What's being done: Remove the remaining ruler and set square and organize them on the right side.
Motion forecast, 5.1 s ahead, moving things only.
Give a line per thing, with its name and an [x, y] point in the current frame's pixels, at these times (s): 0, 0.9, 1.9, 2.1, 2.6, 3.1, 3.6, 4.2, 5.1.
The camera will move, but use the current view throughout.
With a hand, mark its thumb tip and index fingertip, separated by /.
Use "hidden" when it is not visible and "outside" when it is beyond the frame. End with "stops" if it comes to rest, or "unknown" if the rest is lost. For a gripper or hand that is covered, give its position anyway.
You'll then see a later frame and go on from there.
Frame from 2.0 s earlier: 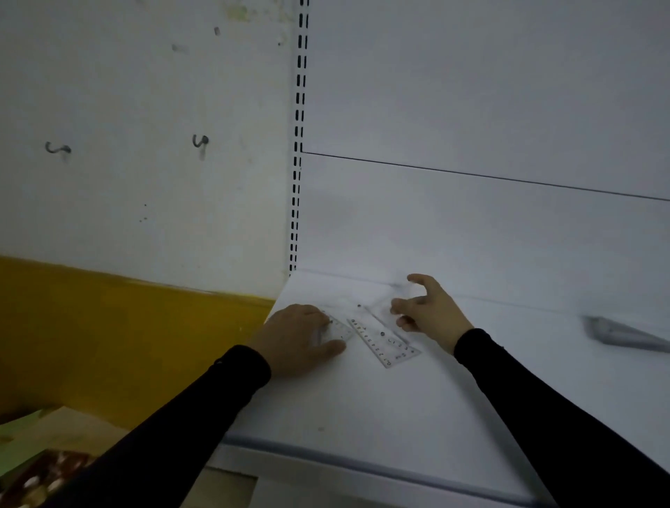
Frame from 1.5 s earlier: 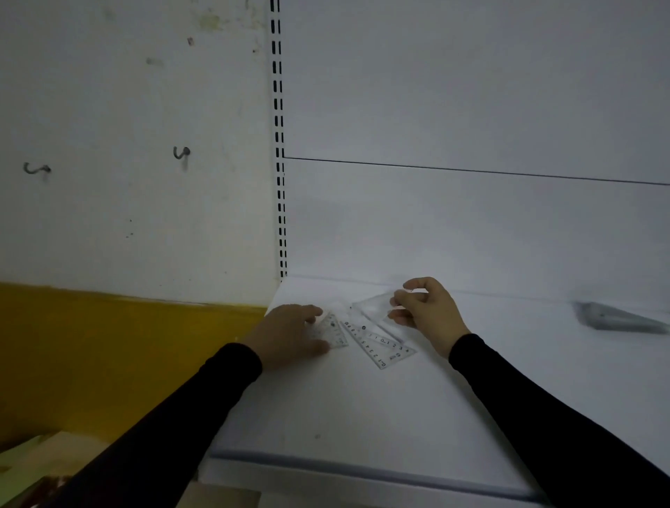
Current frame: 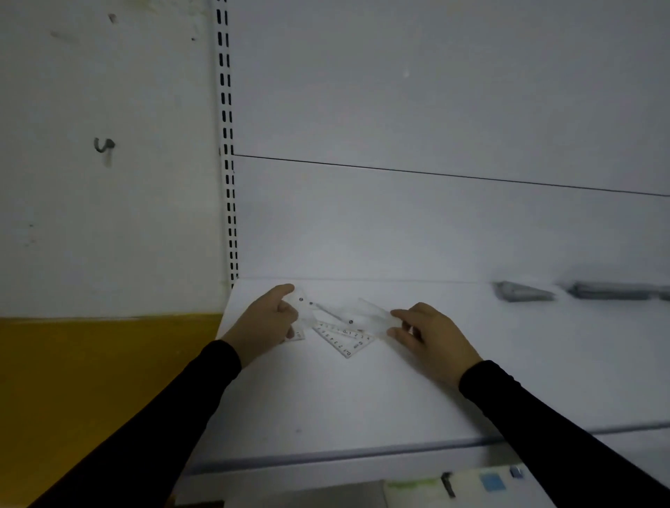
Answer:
clear long set square: [372, 317] [579, 333] [532, 287] hidden hidden hidden hidden hidden hidden
clear small set square with dot: [301, 306] [514, 328] [514, 287] [572, 286] outside outside outside outside outside
left hand: [294, 309]/[294, 286] [532, 351]/[505, 308] [530, 305]/[506, 275] [585, 308]/[562, 276] outside outside outside stops
right hand: [390, 327]/[388, 313] [621, 344]/[609, 325] [555, 288]/[545, 273] [592, 295]/[581, 274] outside outside outside outside outside

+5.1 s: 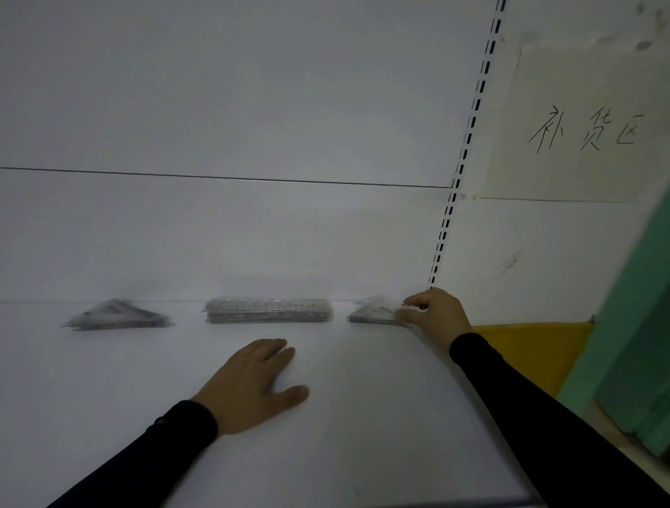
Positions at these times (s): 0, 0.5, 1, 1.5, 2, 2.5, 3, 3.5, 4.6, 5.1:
left hand: [303, 390]/[293, 339] [303, 389]/[294, 338] [304, 386]/[294, 337] [66, 381]/[82, 342] outside outside outside outside outside outside
right hand: [394, 311]/[403, 305] [385, 320]/[406, 328] [381, 302]/[388, 290] [179, 345]/[201, 308] outside outside outside outside outside outside

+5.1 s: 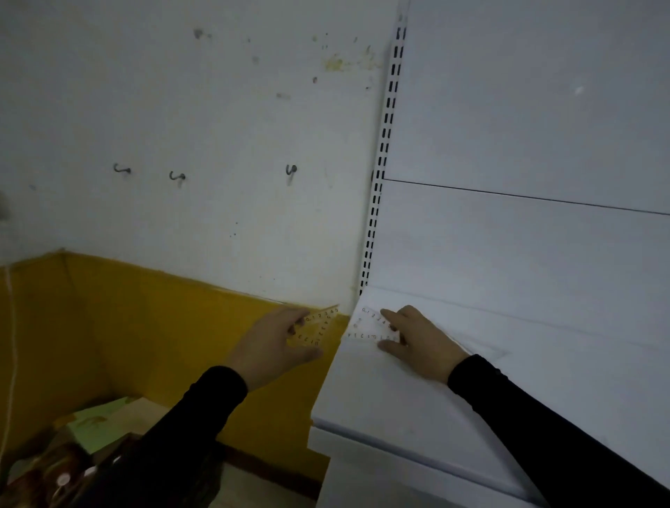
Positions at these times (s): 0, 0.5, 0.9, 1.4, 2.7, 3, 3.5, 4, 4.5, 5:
set square with black numbers: [315, 326] [479, 350] outside outside outside outside outside outside hidden hidden
set square with black numbers: [370, 327] [600, 388] outside outside outside outside outside outside hidden hidden
left hand: [325, 343]/[313, 301] [501, 383]/[484, 328] outside outside outside outside outside outside outside outside
right hand: [377, 339]/[379, 306] [616, 413]/[619, 374] outside outside outside outside outside outside outside outside

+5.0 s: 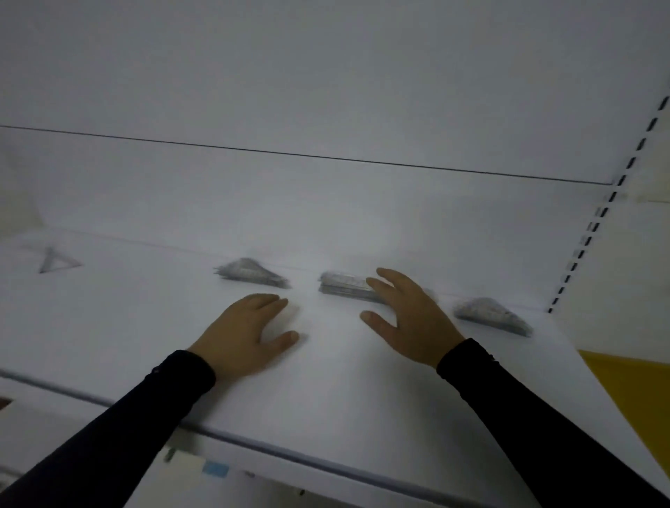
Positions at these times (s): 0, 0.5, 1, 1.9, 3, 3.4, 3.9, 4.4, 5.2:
clear small set square with dot: [37, 248] [37, 248] [37, 248] [13, 254] outside outside outside outside [86, 289]
clear long set square with dark edge: [58, 262] [58, 262] [58, 262] [20, 255] outside outside outside [22, 243] [134, 325]
left hand: [299, 338]/[288, 292] outside outside outside outside outside outside outside [20, 296]/[44, 259]
right hand: [363, 312]/[370, 283] [114, 313]/[147, 280] [8, 280]/[35, 258] outside/[24, 270] outside outside outside outside/[9, 228] [90, 349]/[123, 315]

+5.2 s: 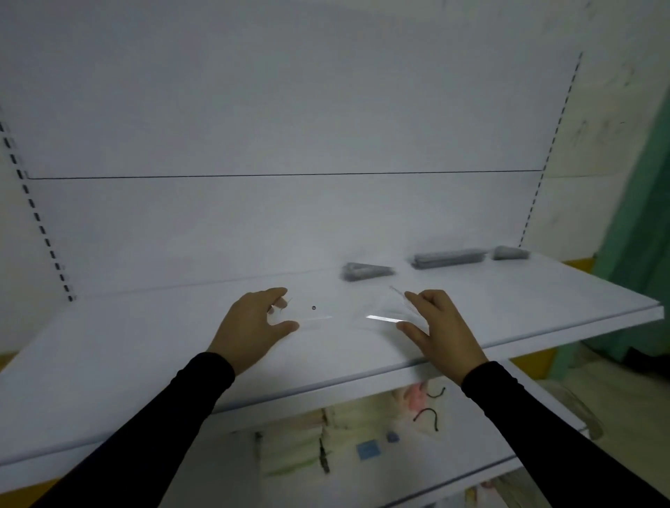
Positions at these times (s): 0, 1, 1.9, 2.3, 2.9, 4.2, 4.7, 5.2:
clear small set square with dot: [305, 308] [334, 273] [396, 252] [477, 248] [522, 244] hidden hidden hidden
clear long set square with dark edge: [394, 308] [373, 262] hidden hidden hidden hidden hidden hidden
left hand: [297, 319]/[286, 285] [332, 281]/[315, 262] [396, 257]/[381, 239] [476, 255]/[463, 240] [524, 247]/[505, 240] [439, 249]/[423, 234] [363, 278]/[346, 253] [369, 276]/[353, 253]
right hand: [401, 325]/[405, 296] [378, 270]/[377, 258] [423, 260]/[421, 247] [525, 276]/[533, 259] [569, 270]/[555, 260] [487, 241]/[479, 230] [392, 268]/[384, 254] [384, 273]/[387, 271]

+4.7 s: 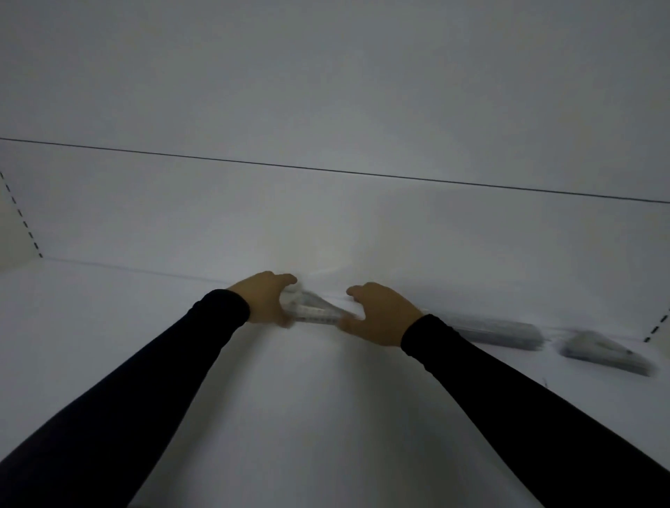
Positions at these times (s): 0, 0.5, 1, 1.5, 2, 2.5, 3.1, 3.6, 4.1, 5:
left hand: [294, 321]/[296, 278] [312, 320]/[312, 279] [310, 325]/[332, 298] [308, 324]/[325, 307] [305, 329]/[325, 309] [306, 325]/[325, 307] [317, 327]/[326, 302] [289, 330]/[275, 320] stops
right hand: [338, 320]/[349, 293] [340, 321]/[353, 317] [339, 318]/[346, 314] [333, 319]/[344, 318] [335, 321]/[342, 315] [337, 319]/[345, 313] stops

